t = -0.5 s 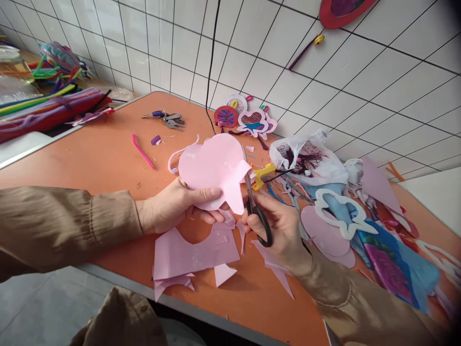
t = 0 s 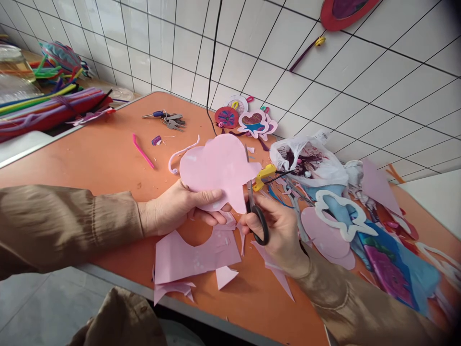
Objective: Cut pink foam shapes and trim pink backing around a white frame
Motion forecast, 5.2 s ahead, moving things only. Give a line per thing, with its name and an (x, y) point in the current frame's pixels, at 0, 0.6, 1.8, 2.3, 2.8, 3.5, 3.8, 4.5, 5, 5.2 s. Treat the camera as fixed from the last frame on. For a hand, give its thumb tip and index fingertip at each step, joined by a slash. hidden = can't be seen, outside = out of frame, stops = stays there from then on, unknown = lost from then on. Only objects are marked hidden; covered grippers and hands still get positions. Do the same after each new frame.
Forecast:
pink butterfly-shaped foam cutout: (217, 171) (213, 155) (210, 155) (207, 156) (203, 154) stops
black-handled scissors: (252, 205) (279, 183) (243, 206) (240, 206) stops
left hand: (235, 192)/(229, 202) (223, 178)/(213, 190) (223, 179)/(217, 186) (217, 176)/(217, 183) stops
right hand: (236, 212)/(240, 212) (284, 201)/(262, 194) (238, 222)/(231, 214) (236, 223)/(230, 215) (231, 221)/(230, 215) stops

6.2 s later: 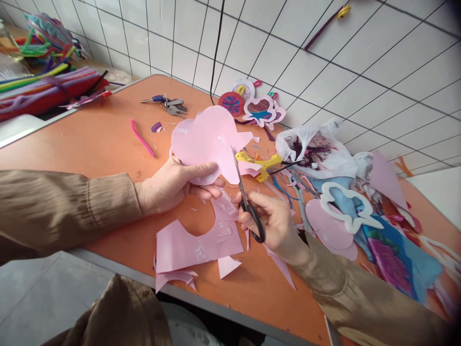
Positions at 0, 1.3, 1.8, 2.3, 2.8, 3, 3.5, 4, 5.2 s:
pink butterfly-shaped foam cutout: (207, 143) (208, 146) (210, 149) (212, 150) (220, 165) (222, 168) (222, 169) (222, 169) (223, 165)
black-handled scissors: (243, 194) (244, 195) (246, 196) (249, 198) (252, 202) (253, 207) (254, 210) (254, 206) (248, 205)
left hand: (217, 166)/(220, 173) (214, 146)/(212, 145) (212, 151)/(214, 150) (213, 156)/(213, 151) (227, 173)/(222, 155) (229, 178)/(226, 162) (227, 178)/(227, 164) (229, 180)/(228, 163) (229, 179)/(221, 169)
right hand: (231, 214)/(233, 207) (236, 213)/(232, 206) (237, 216)/(233, 206) (242, 215)/(233, 206) (241, 214)/(236, 204) (241, 213)/(234, 203) (240, 213)/(233, 204) (235, 206)/(240, 203) (250, 210)/(242, 200)

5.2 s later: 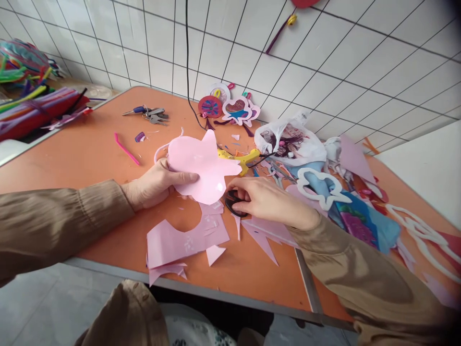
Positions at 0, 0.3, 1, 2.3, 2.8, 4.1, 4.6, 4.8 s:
pink butterfly-shaped foam cutout: (201, 166) (193, 157) (202, 172) (204, 177) (204, 188) (200, 174) stops
black-handled scissors: (233, 199) (231, 184) (261, 167) (265, 157) (259, 156) (245, 177) stops
left hand: (206, 178)/(201, 169) (199, 169)/(196, 158) (207, 183)/(203, 182) (210, 186)/(205, 186) (205, 182)/(194, 189) (200, 168)/(198, 169) (201, 169)/(196, 163) (201, 168)/(193, 171)
right hand: (235, 204)/(228, 196) (230, 190)/(225, 181) (233, 185)/(248, 169) (235, 175)/(250, 163) (234, 175)/(246, 162) (251, 196)/(236, 188) (248, 195)/(236, 187) (247, 195)/(236, 188)

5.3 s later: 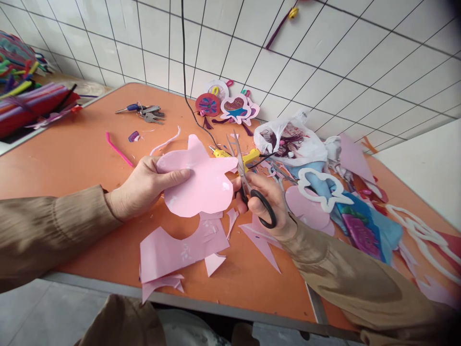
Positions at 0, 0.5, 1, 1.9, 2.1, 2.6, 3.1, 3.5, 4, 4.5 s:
pink butterfly-shaped foam cutout: (197, 177) (197, 177) (198, 177) (191, 170) (188, 169) (183, 165) (183, 169) stops
black-handled scissors: (243, 179) (243, 179) (243, 179) (241, 182) (239, 182) (237, 182) (235, 184) (235, 184) (236, 182) (238, 176)
left hand: (198, 171)/(191, 174) (199, 170)/(192, 172) (199, 171)/(192, 174) (189, 166)/(183, 169) (186, 164)/(180, 169) (185, 160)/(179, 164) (185, 165)/(175, 170) (185, 165)/(177, 169) (183, 167)/(174, 170) (186, 167)/(178, 168)
right hand: (249, 202)/(236, 193) (249, 201)/(237, 193) (249, 201)/(235, 194) (245, 205)/(234, 196) (243, 206)/(234, 199) (242, 208)/(233, 199) (244, 209)/(231, 203) (244, 212)/(231, 203) (238, 203)/(230, 196) (227, 192)/(229, 183)

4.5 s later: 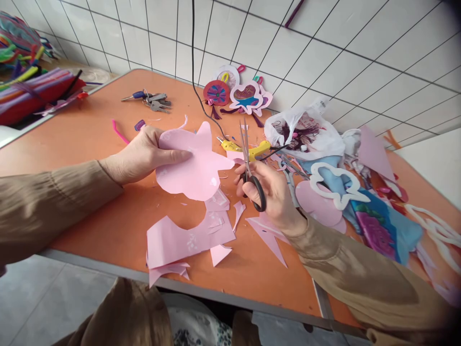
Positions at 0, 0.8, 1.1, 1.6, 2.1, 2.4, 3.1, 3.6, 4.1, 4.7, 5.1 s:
pink butterfly-shaped foam cutout: (191, 161) (184, 158) (186, 157) (188, 141) stops
black-handled scissors: (248, 167) (257, 166) (256, 170) (245, 180) (239, 178) stops
left hand: (193, 157)/(184, 158) (191, 152)/(186, 153) (190, 150)/(186, 151) (190, 135)/(185, 134) (187, 132)/(181, 132) stops
right hand: (235, 183)/(237, 175) (256, 186)/(249, 180) (240, 191)/(243, 176) (245, 202)/(235, 191) (238, 198)/(232, 193) (235, 196)/(229, 192) (236, 196)/(229, 193) (236, 196)/(230, 195) (235, 195)/(230, 195) (241, 199)/(231, 195) (246, 200)/(232, 197)

